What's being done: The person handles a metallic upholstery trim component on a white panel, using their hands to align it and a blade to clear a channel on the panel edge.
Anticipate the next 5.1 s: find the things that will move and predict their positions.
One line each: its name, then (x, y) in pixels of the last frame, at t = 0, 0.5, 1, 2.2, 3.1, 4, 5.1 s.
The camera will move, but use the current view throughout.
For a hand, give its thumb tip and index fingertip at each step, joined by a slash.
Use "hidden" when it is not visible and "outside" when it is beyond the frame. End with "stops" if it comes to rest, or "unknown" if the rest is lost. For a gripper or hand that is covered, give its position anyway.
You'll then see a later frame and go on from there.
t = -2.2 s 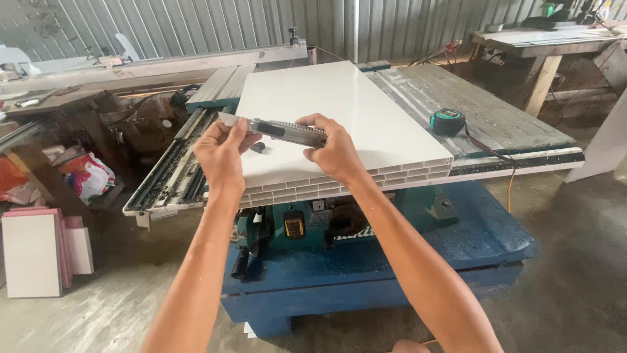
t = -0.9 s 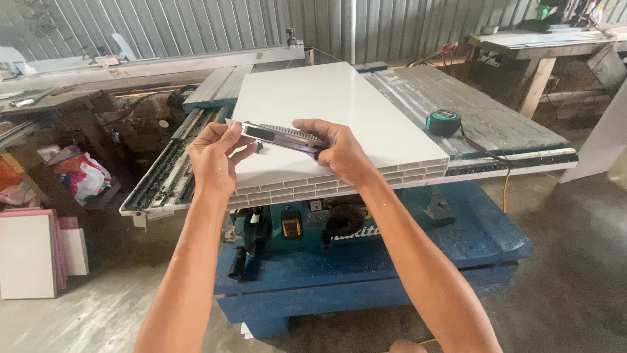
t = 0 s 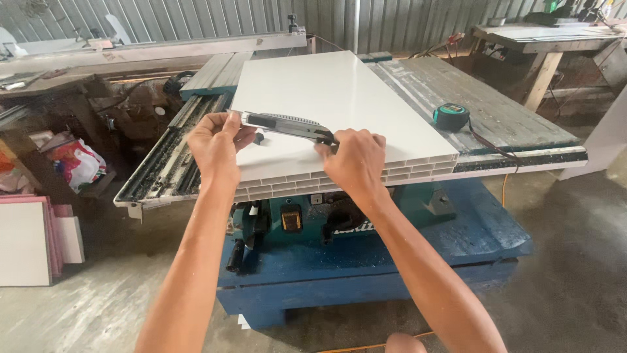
silver and black utility knife body: (288, 126) (291, 124) (290, 117) (301, 112) (305, 115) (313, 102) (311, 104)
steel snap-off blade: (235, 115) (240, 100) (245, 83) (266, 73) (272, 76) (305, 44) (304, 47)
left hand: (234, 113)/(235, 119) (242, 113)/(238, 119) (242, 84)/(242, 89) (261, 75)/(266, 80) (274, 82)/(259, 76) (303, 94)/(311, 85) (303, 95)/(311, 88)
right hand: (321, 148)/(335, 150) (316, 146)/(337, 141) (312, 154)/(328, 149) (334, 152)/(324, 139) (325, 134)/(321, 132) (326, 111)/(332, 118) (317, 120)/(323, 120)

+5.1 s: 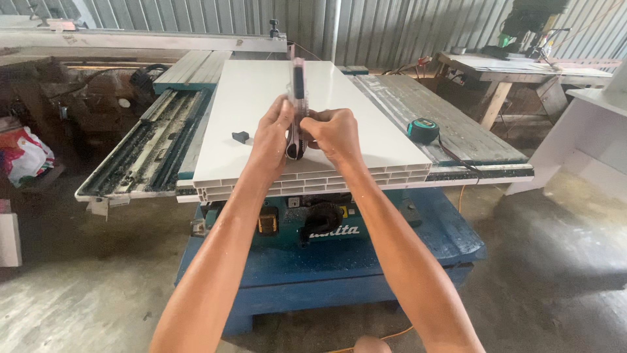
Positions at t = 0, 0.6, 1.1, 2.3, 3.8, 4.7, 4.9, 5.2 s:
silver and black utility knife body: (297, 108) (310, 106) (311, 107) (314, 107) (285, 108) (287, 108) (292, 110) (296, 108)
left hand: (291, 98)/(297, 92) (306, 140)/(313, 107) (293, 140)/(296, 108) (295, 152)/(304, 105) (289, 139)/(291, 104) (288, 131)/(292, 102) (289, 135)/(294, 104) (293, 148)/(297, 100)
right hand: (302, 124)/(307, 124) (311, 128)/(306, 132) (310, 127)/(306, 135) (310, 127)/(309, 130) (295, 140)/(292, 119) (295, 130)/(291, 118) (306, 96)/(302, 79) (300, 92)/(299, 77)

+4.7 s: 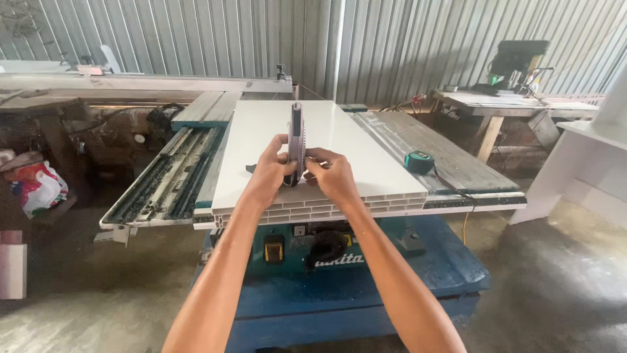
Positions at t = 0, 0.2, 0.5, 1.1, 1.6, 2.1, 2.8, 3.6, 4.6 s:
silver and black utility knife body: (296, 143) (300, 145) (304, 143) (306, 141) (304, 143) (307, 155) (261, 80) (205, 60) (240, 61)
left hand: (296, 163)/(300, 138) (297, 166)/(301, 140) (301, 178)/(304, 136) (305, 184)/(309, 142) (305, 182)/(309, 143) (304, 189)/(312, 166) (250, 65)/(252, 74) (186, 20)/(213, 34) outside/(237, 25)
right hand: (303, 163)/(299, 152) (313, 133)/(309, 119) (307, 129)/(307, 116) (303, 145)/(311, 113) (299, 144)/(302, 131) (319, 112)/(304, 118) (290, 81)/(269, 89) (210, 83)/(210, 88) (257, 107)/(246, 105)

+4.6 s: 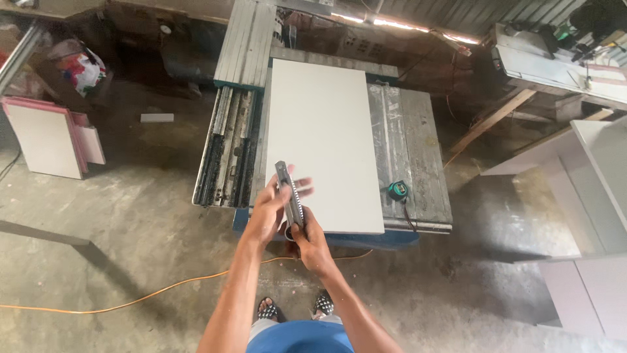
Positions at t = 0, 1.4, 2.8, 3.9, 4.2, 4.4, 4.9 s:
silver and black utility knife body: (292, 199) (299, 180) (291, 186) (293, 185) (284, 181) (285, 182) (291, 186)
left hand: (290, 188)/(293, 166) (282, 165)/(296, 154) (278, 176)/(294, 166) (279, 174)/(298, 167) (270, 172)/(289, 163) (272, 173)/(292, 166) (277, 179)/(297, 169)
right hand: (297, 222)/(291, 209) (304, 193)/(297, 189) (312, 216)/(306, 214) (314, 224)/(306, 226) (313, 226)/(308, 236) (312, 226)/(304, 232) (314, 223)/(308, 229)

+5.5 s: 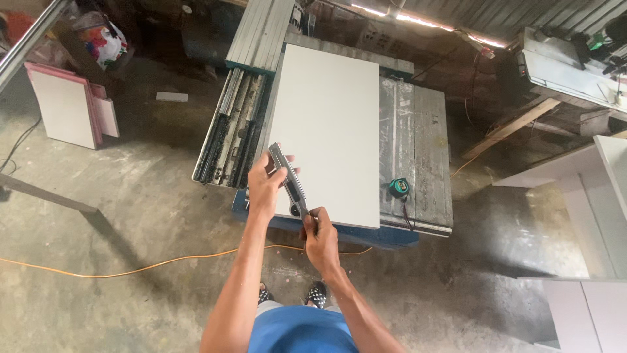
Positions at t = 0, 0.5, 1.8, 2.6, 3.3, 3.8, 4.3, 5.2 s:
silver and black utility knife body: (288, 178) (286, 176) (282, 168) (290, 157) (299, 161) (300, 161) (317, 154) (314, 175)
dark metal blade holder rail: (305, 212) (305, 215) (307, 218) (323, 228) (333, 211) (353, 187) (333, 170) (374, 187)
steel snap-off blade: hidden hidden (293, 192) (304, 196) (319, 188) hidden hidden (363, 184)
left hand: (287, 169)/(282, 146) (280, 165)/(277, 149) (274, 156)/(261, 139) (277, 143)/(278, 134) (291, 152)/(291, 152) (296, 156)/(290, 157) (309, 155)/(305, 153) (306, 179)/(304, 177)
right hand: (309, 216)/(305, 220) (310, 219)/(303, 226) (319, 230)/(312, 237) (333, 239)/(328, 246) (339, 220)/(336, 225) (358, 196)/(353, 203) (337, 179)/(331, 182) (379, 199)/(371, 203)

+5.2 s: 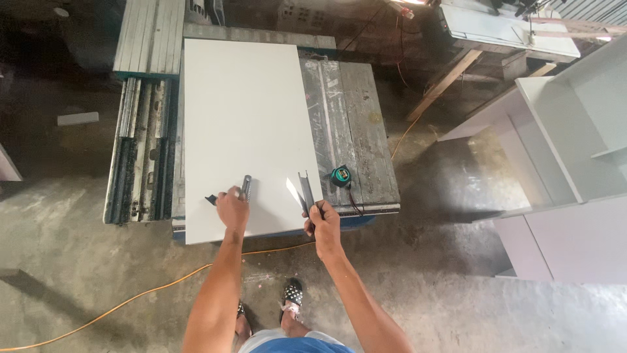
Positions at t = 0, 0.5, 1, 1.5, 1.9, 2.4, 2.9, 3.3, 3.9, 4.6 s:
silver and black utility knife body: (245, 190) (240, 212) stops
dark metal blade holder rail: (308, 193) (259, 204) (230, 217) (226, 227) (221, 236) (217, 241) (210, 241) (201, 233) (201, 233) (205, 230)
steel snap-off blade: (295, 193) (244, 204) (200, 216) (171, 201) (165, 203) (153, 210) (150, 209) (140, 194) (143, 199) (164, 207)
left hand: (241, 194)/(239, 191) (254, 213)/(257, 203) (209, 216)/(204, 221) (163, 194)/(169, 206) (164, 198)/(167, 207) (151, 204)/(155, 213) (150, 204)/(154, 213) (142, 186)/(143, 196) (142, 192)/(149, 202) (170, 205)/(169, 209)
right hand: (315, 205)/(308, 212) (270, 216)/(265, 224) (241, 229)/(236, 236) (240, 239)/(233, 244) (234, 245)/(229, 250) (230, 249)/(225, 255) (226, 248)/(221, 254) (220, 241)/(214, 246) stops

